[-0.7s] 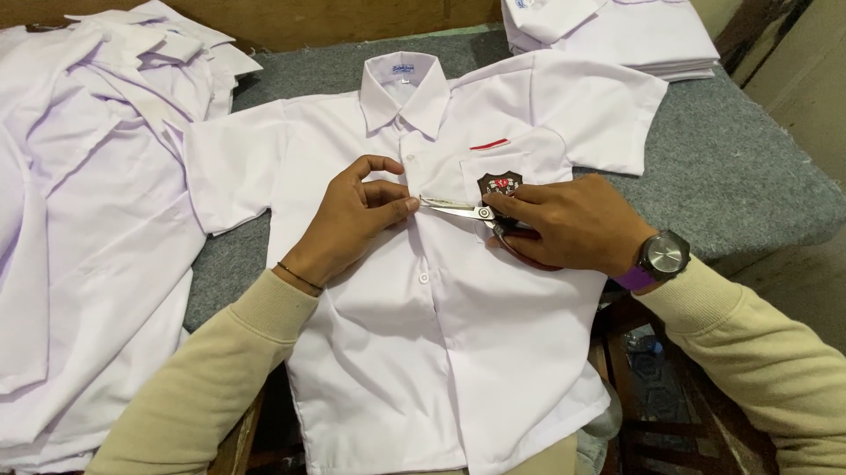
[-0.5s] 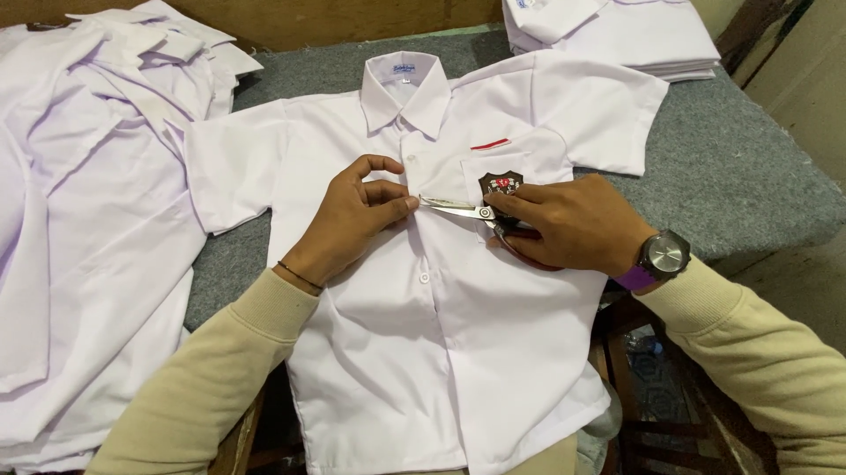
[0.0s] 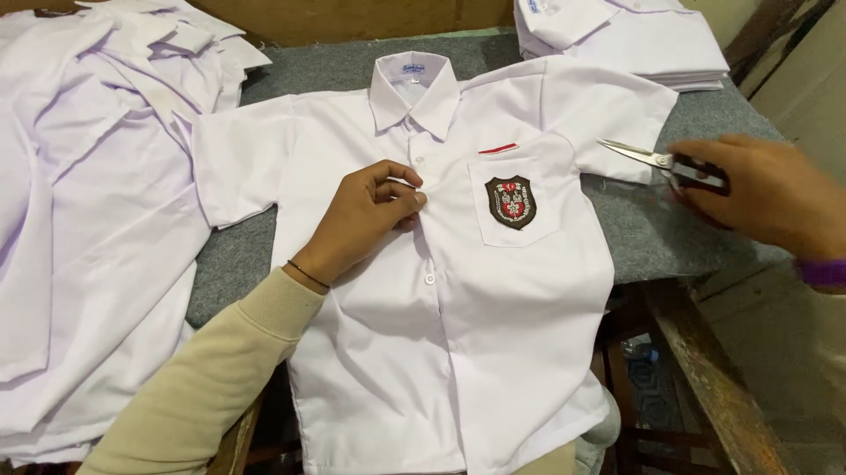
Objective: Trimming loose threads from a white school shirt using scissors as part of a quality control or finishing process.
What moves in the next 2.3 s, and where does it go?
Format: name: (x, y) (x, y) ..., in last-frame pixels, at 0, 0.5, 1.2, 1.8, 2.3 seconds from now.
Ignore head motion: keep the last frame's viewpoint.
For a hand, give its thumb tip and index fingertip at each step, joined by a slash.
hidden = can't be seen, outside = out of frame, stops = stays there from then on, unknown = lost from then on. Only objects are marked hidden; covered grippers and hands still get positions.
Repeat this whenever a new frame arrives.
red-handled scissors: (673, 168) (744, 183) stops
left hand: (423, 197)/(419, 189) (422, 205)/(412, 185) (425, 211)/(431, 181) stops
right hand: (679, 196)/(674, 148) (746, 212)/(735, 165) (450, 205)/(443, 193) (438, 210)/(425, 202) (440, 210)/(426, 202)

